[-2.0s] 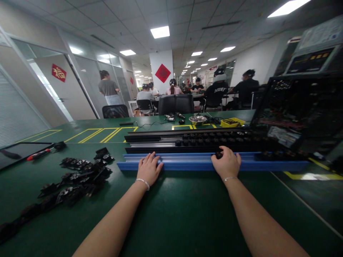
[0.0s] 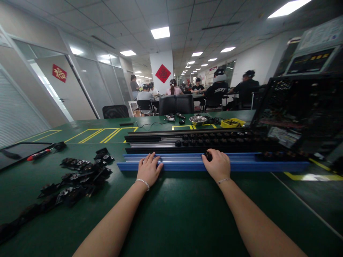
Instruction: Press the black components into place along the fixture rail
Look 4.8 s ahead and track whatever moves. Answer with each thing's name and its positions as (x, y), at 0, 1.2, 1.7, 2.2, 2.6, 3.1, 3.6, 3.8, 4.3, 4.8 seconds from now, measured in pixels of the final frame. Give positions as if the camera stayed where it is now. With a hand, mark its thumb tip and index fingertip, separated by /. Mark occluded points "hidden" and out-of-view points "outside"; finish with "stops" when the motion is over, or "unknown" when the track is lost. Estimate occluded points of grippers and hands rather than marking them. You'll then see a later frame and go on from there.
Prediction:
black plastic component: (208, 156) (206, 156) (202, 156) (199, 156) (194, 156) (189, 157) (186, 157) (184, 157) (181, 158) (181, 157)
right hand: (205, 155)/(207, 153) (201, 154)/(204, 152) (199, 157)/(201, 152) (197, 157)/(198, 153) (194, 159)/(195, 153) (191, 161)/(191, 152) (190, 164)/(187, 155) (190, 164)/(186, 155) (188, 168)/(182, 157) (187, 168)/(183, 161)

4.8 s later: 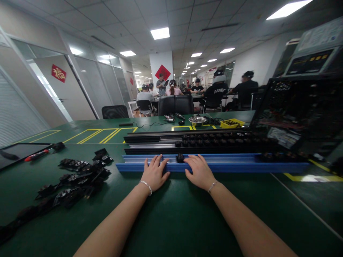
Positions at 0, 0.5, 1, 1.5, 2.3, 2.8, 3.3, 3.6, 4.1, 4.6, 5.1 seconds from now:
black plastic component: (180, 158) (175, 158) (173, 158) (171, 158) (165, 158) (162, 158) (157, 158) (155, 158) (149, 158) (146, 158) (144, 158)
left hand: (169, 172)/(168, 160) (166, 175)/(170, 160) (170, 176)/(176, 162) (174, 175)/(177, 157) (168, 173)/(171, 159) (166, 172)/(167, 158) (163, 171)/(163, 158) (162, 171)/(161, 157) (156, 167)/(154, 157) (155, 166)/(152, 157) (152, 165)/(150, 157)
right hand: (187, 169)/(183, 162) (185, 173)/(179, 161) (185, 173)/(177, 161) (181, 175)/(176, 161) (183, 174)/(179, 161) stops

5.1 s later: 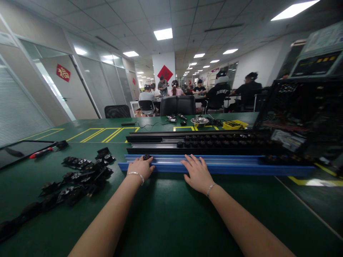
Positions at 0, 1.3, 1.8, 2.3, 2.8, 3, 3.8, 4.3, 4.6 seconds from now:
black plastic component: (146, 158) (136, 157) (131, 157) (128, 157) (126, 156) (125, 156) (122, 156) (115, 157) (107, 160)
left hand: (154, 165)/(152, 157) (144, 164)/(140, 157) (140, 160)/(136, 158) (137, 158)/(134, 158) (134, 158)/(132, 158) (133, 158)/(131, 158) (131, 156)/(130, 158) (124, 157)/(123, 158) (118, 156)/(110, 162)

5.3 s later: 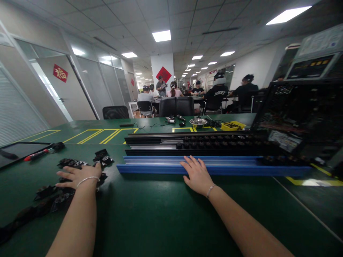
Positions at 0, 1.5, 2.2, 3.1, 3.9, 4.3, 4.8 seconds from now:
black plastic component: (268, 161) (266, 160) (258, 161) (251, 160) (246, 160) (243, 159) (241, 159)
left hand: (100, 162)/(83, 168) (159, 168)/(157, 159) stops
right hand: (186, 176)/(180, 163) (250, 160)/(273, 159) (249, 160)/(262, 159) (243, 159)/(252, 158) (240, 159)/(244, 158) (237, 160)/(242, 158) (235, 159)/(241, 155)

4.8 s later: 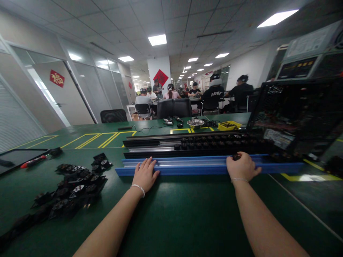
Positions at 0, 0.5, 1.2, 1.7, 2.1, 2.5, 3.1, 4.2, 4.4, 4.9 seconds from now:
black plastic component: (236, 157) (234, 157) (231, 157) (229, 157) (228, 157) (226, 157) (223, 158) (218, 158) stops
right hand: (232, 158)/(237, 154) (230, 158)/(235, 153) (226, 158)/(232, 153) (225, 158)/(230, 153) (224, 158)/(228, 152) (222, 158)/(227, 151) (219, 158)/(226, 149) (214, 158)/(220, 148) (214, 158)/(218, 149) (212, 158)/(216, 150)

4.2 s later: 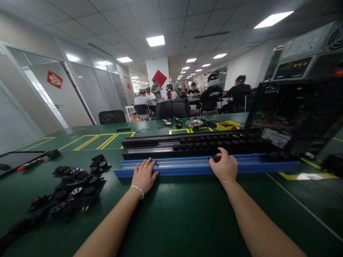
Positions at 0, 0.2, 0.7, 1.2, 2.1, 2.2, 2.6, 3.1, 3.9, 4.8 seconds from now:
black plastic component: (217, 158) (216, 159) (215, 159) (214, 158) (211, 159) (210, 159) (208, 159) (205, 159) (202, 160) (199, 161)
right hand: (213, 158)/(218, 148) (212, 158)/(216, 149) (211, 158)/(214, 150) (209, 158)/(212, 152) (206, 158)/(209, 153) (205, 158)/(208, 153) (203, 158)/(206, 154) (199, 159)/(203, 155) (197, 159)/(200, 156) (195, 160)/(198, 157)

